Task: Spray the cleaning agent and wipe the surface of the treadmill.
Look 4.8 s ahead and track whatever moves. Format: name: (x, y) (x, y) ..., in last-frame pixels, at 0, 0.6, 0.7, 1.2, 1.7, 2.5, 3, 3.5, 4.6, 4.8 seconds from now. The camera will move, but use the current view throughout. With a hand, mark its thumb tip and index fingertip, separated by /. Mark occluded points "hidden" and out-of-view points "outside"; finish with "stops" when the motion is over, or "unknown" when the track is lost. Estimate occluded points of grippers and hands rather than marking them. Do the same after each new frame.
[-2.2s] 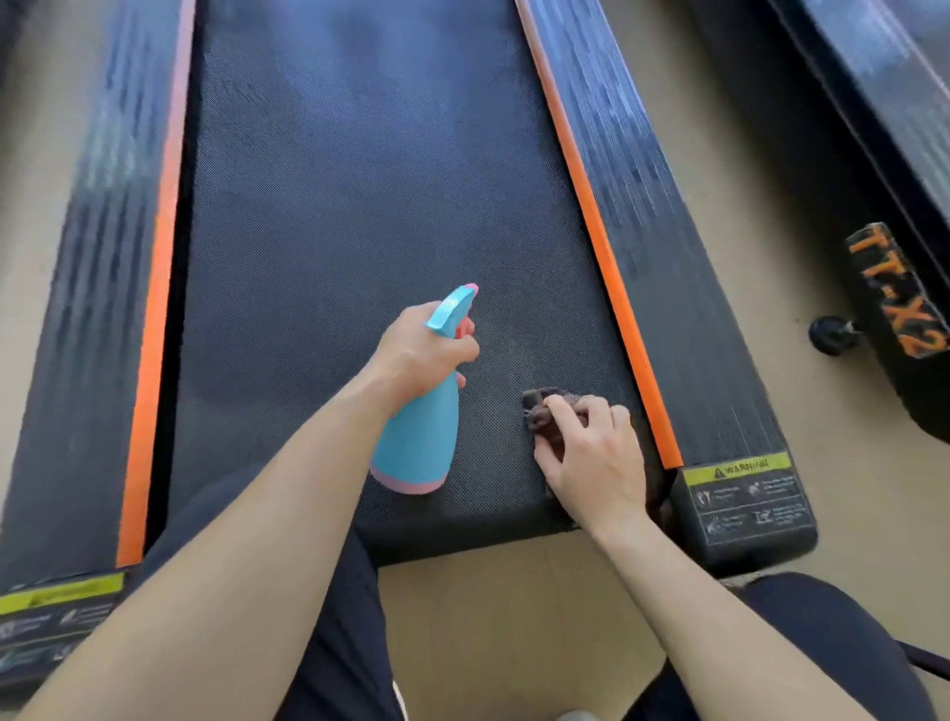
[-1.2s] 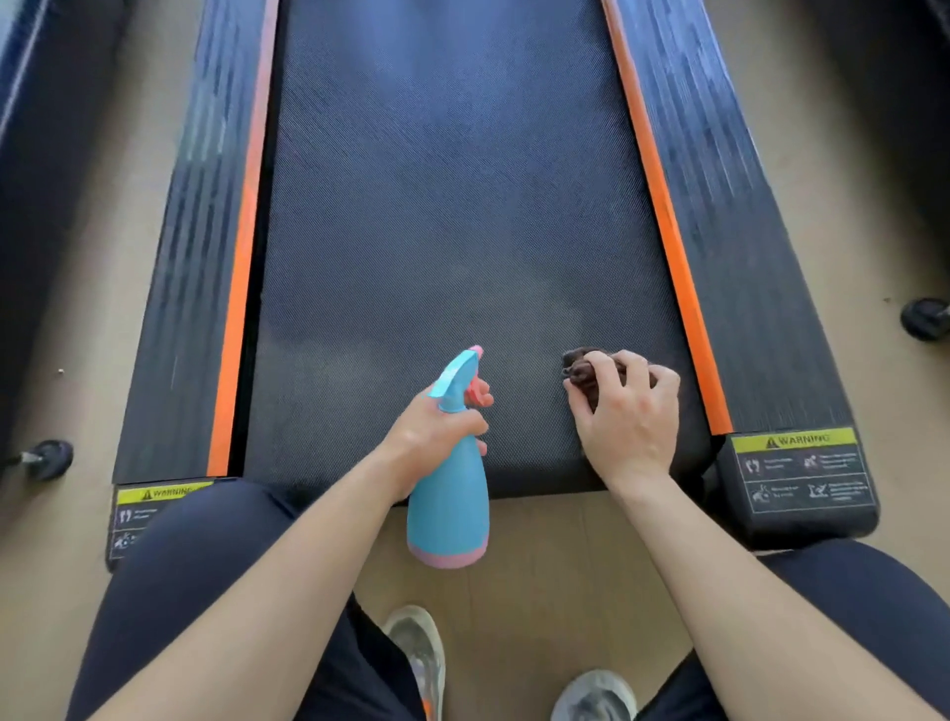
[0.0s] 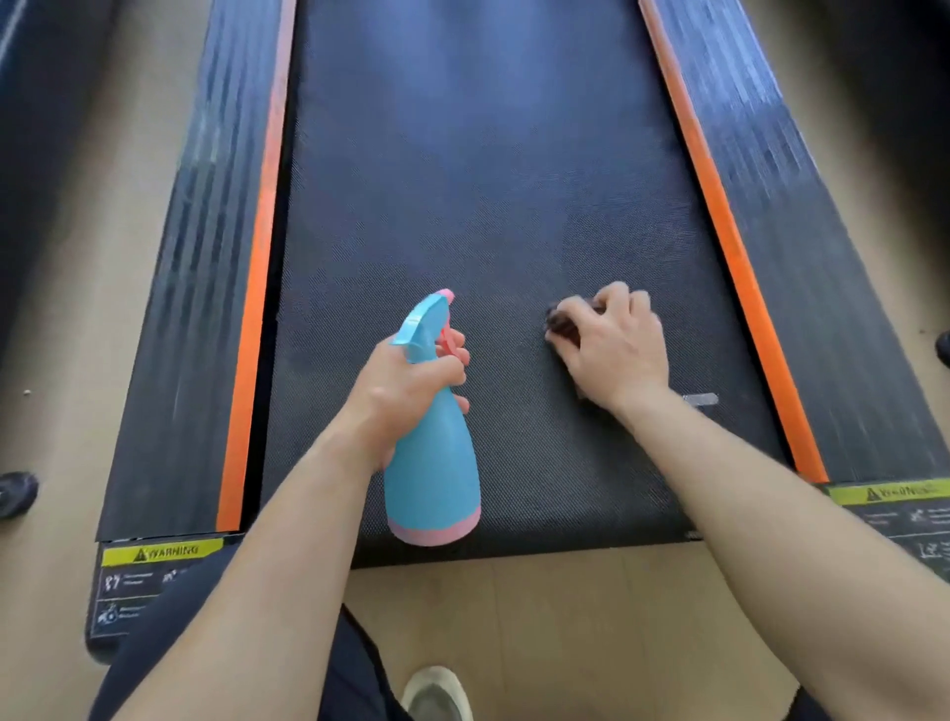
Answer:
blue and pink spray bottle: (432, 439) (435, 433) (431, 433) (425, 432) (414, 430) (420, 487) (370, 573) (330, 558) (288, 650) (236, 674)
dark brown cloth: (572, 326) (560, 277) (546, 314) (519, 303) (498, 321) (508, 374) (469, 427) (479, 409) (474, 451) (422, 400)
left hand: (470, 373)/(471, 309) (478, 374)/(485, 304) (466, 373)/(476, 312) (465, 367)/(470, 320) (448, 368)/(453, 316) (449, 415)/(447, 359) (401, 488)/(398, 429) (373, 491)/(388, 450) (330, 583)/(342, 557) (273, 614)/(307, 547)
right hand: (549, 330)/(569, 314) (537, 281)/(557, 268) (530, 317)/(553, 305) (501, 313)/(523, 300) (480, 332)/(502, 315) (494, 386)/(511, 365) (462, 442)/(474, 417) (466, 420)/(487, 396) (450, 460)/(474, 432) (395, 408)/(418, 381)

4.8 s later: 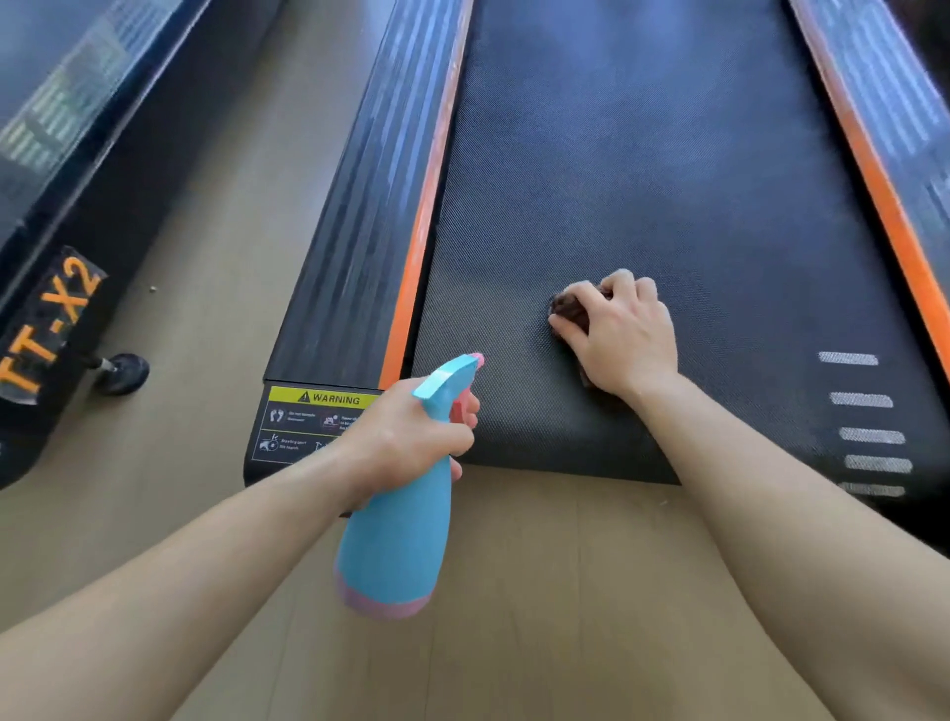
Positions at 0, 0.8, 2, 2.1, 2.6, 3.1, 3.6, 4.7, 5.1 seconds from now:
blue and pink spray bottle: (407, 501) (362, 489) (388, 508) (392, 505) (362, 525) (335, 479) (321, 466) (365, 558) (364, 557)
dark brown cloth: (576, 314) (527, 381) (493, 314) (493, 353) (518, 391) (442, 340) (438, 311) (482, 355) (478, 335)
left hand: (460, 444)/(474, 408) (408, 424)/(432, 384) (438, 443)/(449, 413) (440, 443)/(453, 409) (411, 459)/(414, 442) (376, 415)/(400, 370) (359, 399)/(374, 374) (405, 477)/(413, 452) (400, 475)/(413, 424)
right hand: (552, 314)/(570, 299) (508, 396)/(524, 369) (474, 320)/(495, 302) (480, 362)/(499, 340) (498, 398)/(516, 373) (427, 347)/(452, 325) (419, 316)/(445, 291) (466, 366)/(491, 348) (458, 338)/(483, 316)

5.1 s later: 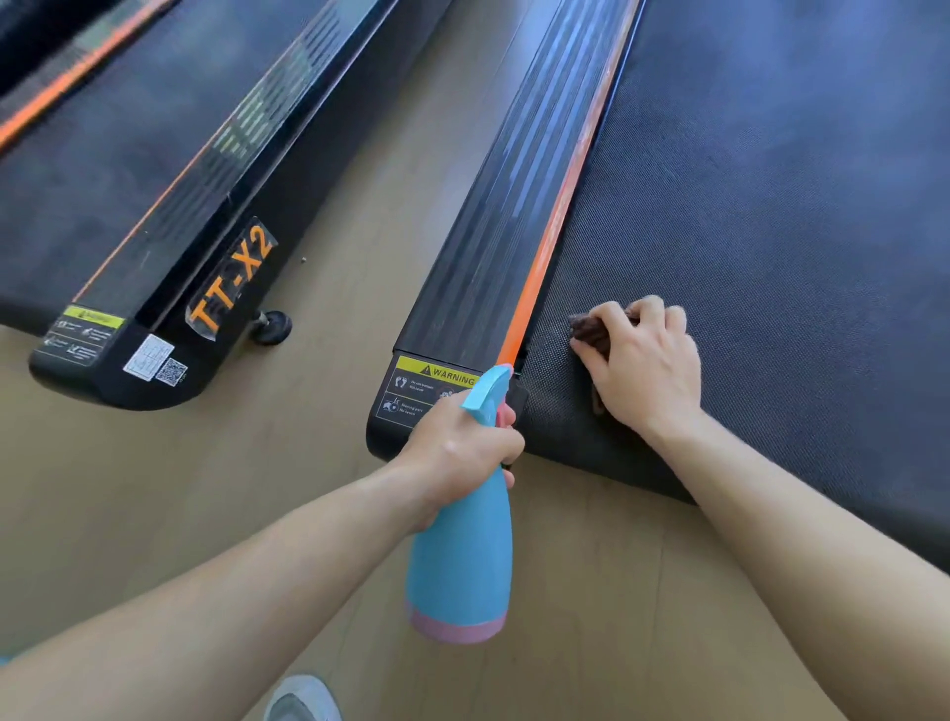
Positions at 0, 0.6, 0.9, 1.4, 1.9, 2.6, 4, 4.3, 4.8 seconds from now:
blue and pink spray bottle: (466, 522) (445, 401) (422, 391) (432, 395) (442, 414) (448, 422) (825, 617) (891, 659) (853, 607)
dark brown cloth: (595, 339) (546, 365) (566, 288) (559, 318) (558, 349) (570, 290) outside outside outside
left hand: (512, 454)/(525, 412) (477, 343)/(500, 317) (455, 333)/(479, 268) (466, 336)/(491, 307) (484, 361)/(498, 343) (487, 364)/(508, 341) (938, 620)/outside outside (946, 586)/outside
right hand: (576, 339)/(604, 321) (536, 376)/(550, 350) (549, 284)/(566, 267) (550, 318)/(560, 295) (547, 348)/(555, 319) (562, 294)/(583, 279) outside outside outside

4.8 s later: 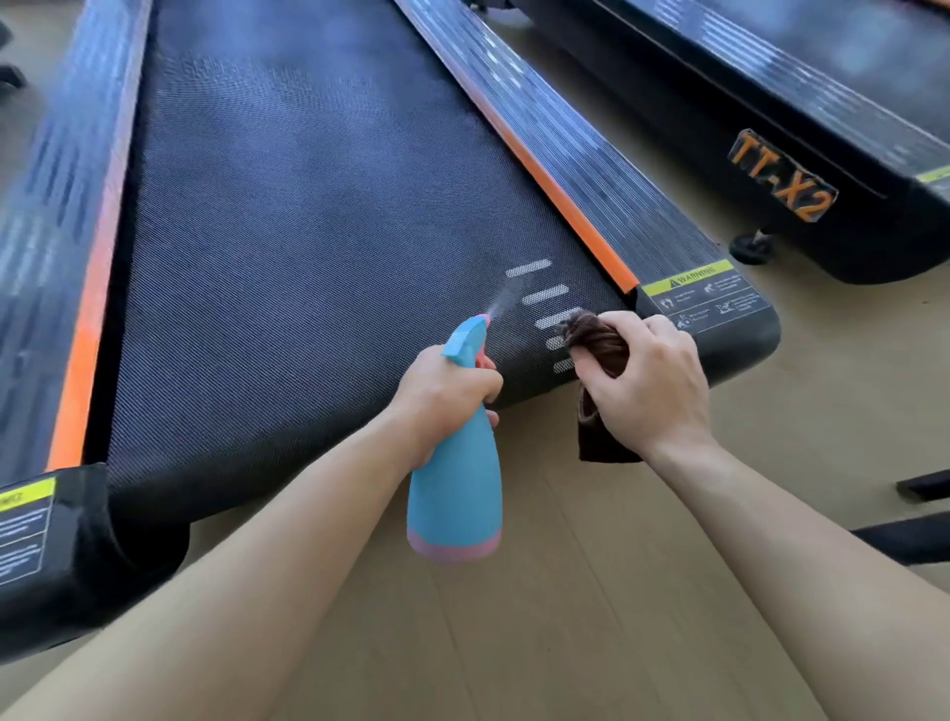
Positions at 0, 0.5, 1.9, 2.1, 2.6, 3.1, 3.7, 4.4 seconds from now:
blue and pink spray bottle: (457, 452) (374, 404) (380, 389) (388, 387) (402, 390) (423, 392) (436, 392) (407, 421)
dark brown cloth: (600, 364) (483, 274) (508, 301) (531, 250) (562, 315) (564, 246) (549, 266) (535, 289)
left hand: (491, 394)/(492, 376) (417, 341)/(427, 308) (418, 330)/(438, 296) (426, 327)/(447, 294) (441, 329)/(459, 307) (463, 333)/(482, 303) (476, 333)/(494, 312) (449, 359)/(462, 338)
right hand: (577, 345)/(592, 324) (460, 266)/(473, 244) (490, 298)/(507, 279) (516, 234)/(537, 227) (555, 318)/(569, 283) (561, 253)/(567, 219) (552, 253)/(568, 253) (529, 278)/(545, 274)

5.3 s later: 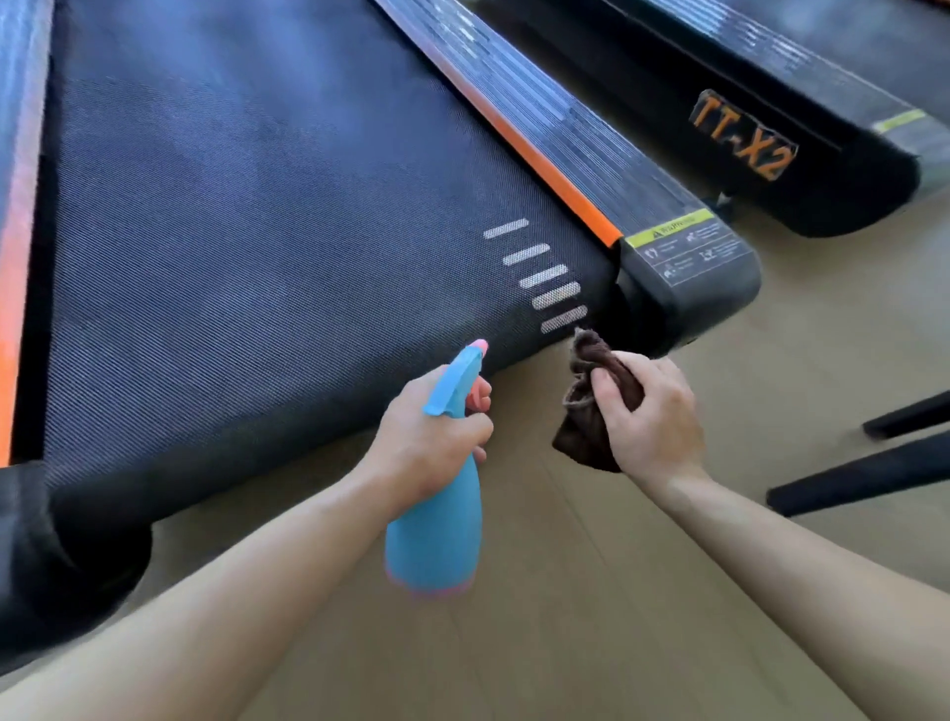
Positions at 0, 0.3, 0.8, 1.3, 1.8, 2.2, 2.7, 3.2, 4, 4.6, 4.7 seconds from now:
blue and pink spray bottle: (441, 483) (489, 489) (444, 540) (376, 461) (322, 479) (339, 468) (345, 471) (345, 480) (274, 557) (284, 623) (272, 639)
dark brown cloth: (592, 404) (602, 400) (580, 368) (459, 360) (518, 317) (519, 311) (520, 321) (498, 336) (420, 345) (526, 415) (518, 409)
left hand: (470, 427)/(478, 411) (524, 434)/(527, 421) (473, 477)/(471, 473) (424, 395)/(439, 372) (374, 414)/(389, 396) (387, 405)/(401, 382) (398, 403)/(407, 387) (392, 413)/(409, 385) (325, 489)/(343, 451) (337, 550)/(339, 539) (324, 560)/(326, 549)
right hand: (602, 371)/(599, 358) (614, 371)/(614, 355) (595, 340)/(598, 319) (458, 360)/(471, 329) (519, 297)/(532, 275) (522, 289)/(533, 271) (526, 302)/(538, 286) (499, 334)/(511, 305) (417, 336)/(424, 314) (528, 393)/(528, 359) (520, 386)/(519, 355)

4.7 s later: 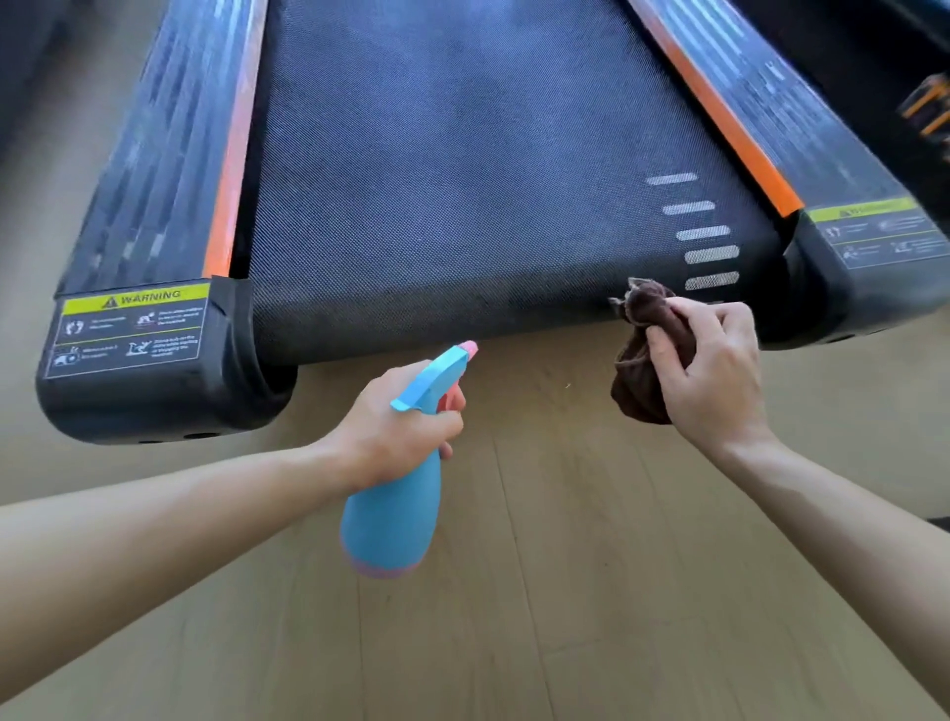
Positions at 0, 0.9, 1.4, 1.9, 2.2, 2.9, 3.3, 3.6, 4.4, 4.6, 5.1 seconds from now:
blue and pink spray bottle: (401, 471) (326, 446) (319, 450) (319, 440) (323, 438) (290, 488) (267, 514) (231, 548) (196, 535) (194, 535) (195, 517)
dark brown cloth: (647, 351) (472, 303) (486, 284) (552, 286) (424, 303) (497, 292) (462, 296) (444, 294) (387, 314) (310, 301) (295, 290)
left hand: (455, 423)/(453, 417) (366, 395)/(394, 369) (363, 397)/(384, 380) (365, 386)/(381, 371) (360, 388)/(391, 350) (326, 434)/(351, 405) (301, 456)/(310, 446) (266, 484)/(286, 462) (234, 469)/(266, 440) (236, 466)/(269, 438) (235, 447)/(263, 420)
right hand: (659, 327)/(662, 300) (480, 288)/(481, 261) (486, 278)/(499, 244) (559, 271)/(568, 239) (443, 293)/(439, 265) (504, 279)/(512, 250) (466, 282)/(477, 251) (446, 274)/(456, 245) (393, 299)/(395, 270) (324, 305)/(319, 270) (262, 255)/(258, 238)

